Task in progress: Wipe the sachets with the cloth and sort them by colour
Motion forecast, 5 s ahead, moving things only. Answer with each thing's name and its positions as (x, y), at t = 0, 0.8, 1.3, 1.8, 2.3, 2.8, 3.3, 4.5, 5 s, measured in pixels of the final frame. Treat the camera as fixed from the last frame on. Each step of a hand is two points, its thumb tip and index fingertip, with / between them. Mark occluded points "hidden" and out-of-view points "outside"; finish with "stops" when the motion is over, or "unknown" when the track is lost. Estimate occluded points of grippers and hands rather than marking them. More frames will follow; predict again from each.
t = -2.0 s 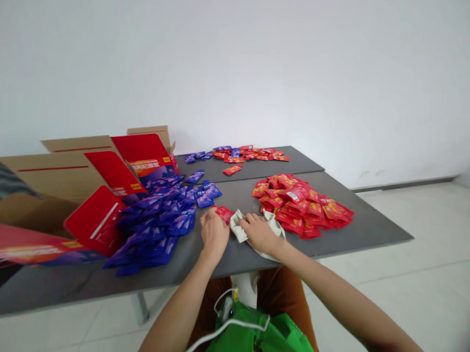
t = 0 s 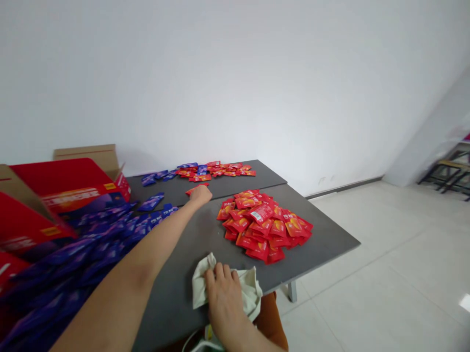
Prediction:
white cloth: (226, 287) (228, 283) (228, 287) (204, 284) (203, 288) (207, 285) (180, 300) (207, 270) (195, 232)
red sachet: hidden (213, 210) (194, 269) (193, 260) (192, 264) (184, 284) (188, 262) (176, 249) (173, 244)
right hand: (213, 283)/(207, 279) (219, 276)/(209, 269) (222, 264)/(213, 251) (184, 279)/(182, 268) (185, 285)/(181, 271) (190, 281)/(187, 271) (167, 334)/(158, 307) (191, 269)/(179, 263) (178, 228)/(171, 221)

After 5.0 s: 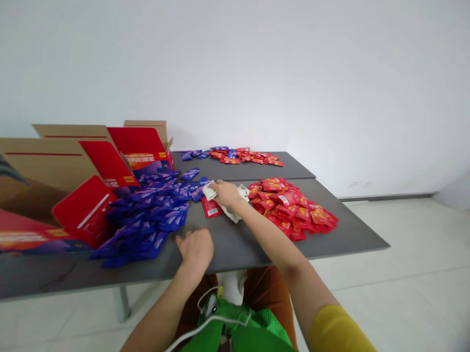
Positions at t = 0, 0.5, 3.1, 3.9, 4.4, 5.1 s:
white cloth: (229, 200) (246, 253) (245, 241) (252, 250) (229, 236) (231, 234)
red sachet: (230, 160) (230, 160) (230, 161) (221, 227) (217, 217) (218, 220)
left hand: (202, 237)/(202, 229) (218, 205)/(204, 201) (225, 162)/(227, 159) (236, 210)/(234, 201) (212, 254)/(224, 246) (210, 249)/(222, 242)
right hand: (217, 194)/(211, 188) (237, 236)/(232, 230) (240, 241)/(230, 230) (249, 232)/(246, 224) (215, 235)/(210, 226) (218, 228)/(215, 219)

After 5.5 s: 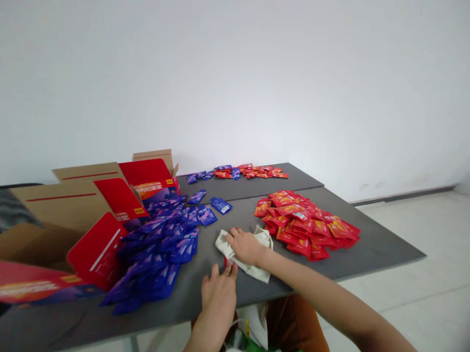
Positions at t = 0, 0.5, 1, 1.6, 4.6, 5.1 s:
white cloth: (246, 252) (254, 240) (253, 275) (244, 281) (256, 257) (256, 260)
red sachet: (228, 258) (235, 239) (225, 251) (238, 249) hidden hidden
left hand: (224, 280)/(236, 267) (235, 249)/(228, 243) (226, 248)/(229, 246) (225, 261)/(230, 255) (222, 181)/(222, 179) (240, 176)/(233, 172)
right hand: (231, 242)/(229, 238) (247, 221)/(244, 213) (251, 257)/(239, 244) (231, 261)/(224, 255) (257, 258)/(248, 254) unknown

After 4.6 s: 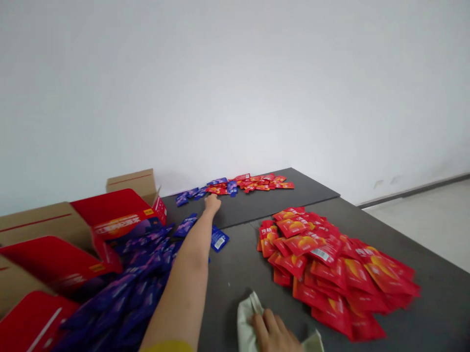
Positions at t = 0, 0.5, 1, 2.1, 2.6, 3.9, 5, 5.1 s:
white cloth: (264, 328) (265, 335) (266, 342) outside outside outside outside outside
blue sachet: (232, 188) (232, 188) hidden (234, 218) (226, 331) (224, 339) (242, 334) (250, 324)
left hand: (215, 201)/(215, 197) (236, 191)/(227, 187) unknown

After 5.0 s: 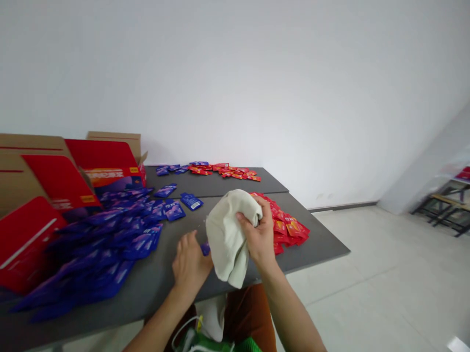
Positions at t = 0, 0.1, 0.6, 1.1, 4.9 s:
white cloth: (231, 235) (236, 234) (207, 258) (216, 255) (215, 256)
blue sachet: (206, 249) (212, 246) (205, 253) (197, 260) hidden
left hand: (205, 246)/(198, 234) (212, 252)/(206, 238) (202, 245)/(208, 246) (202, 249)/(207, 246) (213, 170)/(212, 169)
right hand: (238, 215)/(248, 201) (244, 212)/(254, 197) (202, 240)/(195, 234) (200, 245)/(196, 241) (218, 261)/(214, 250)

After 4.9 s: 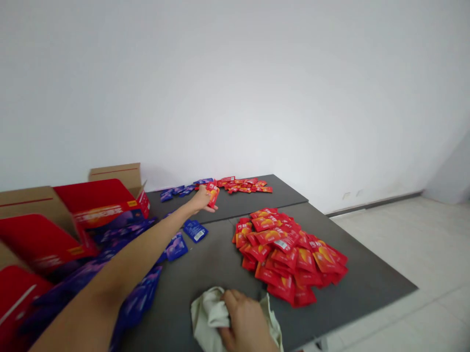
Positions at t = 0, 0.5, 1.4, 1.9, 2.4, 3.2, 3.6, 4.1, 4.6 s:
white cloth: (224, 319) (202, 348) (209, 314) (210, 311) (222, 281) (213, 317) (220, 312) (222, 309) (231, 307)
red sachet: (212, 196) (206, 226) (185, 335) (192, 325) (186, 303) (183, 314) (187, 317) (190, 315) (194, 311)
left hand: (213, 195)/(213, 192) (209, 313)/(211, 308) (185, 338)/(195, 315) (184, 345)/(195, 315) (177, 330)/(185, 313) (177, 337)/(185, 342) (180, 334)/(182, 341) (168, 351)/(190, 332) (176, 336)/(185, 331)
right hand: (228, 326)/(223, 309) (210, 284)/(211, 269) (191, 331)/(180, 324) (197, 322)/(179, 324) (209, 278)/(195, 273) (188, 299)/(193, 292) (196, 295)/(201, 285) (200, 296)/(202, 283) (217, 282)/(214, 279)

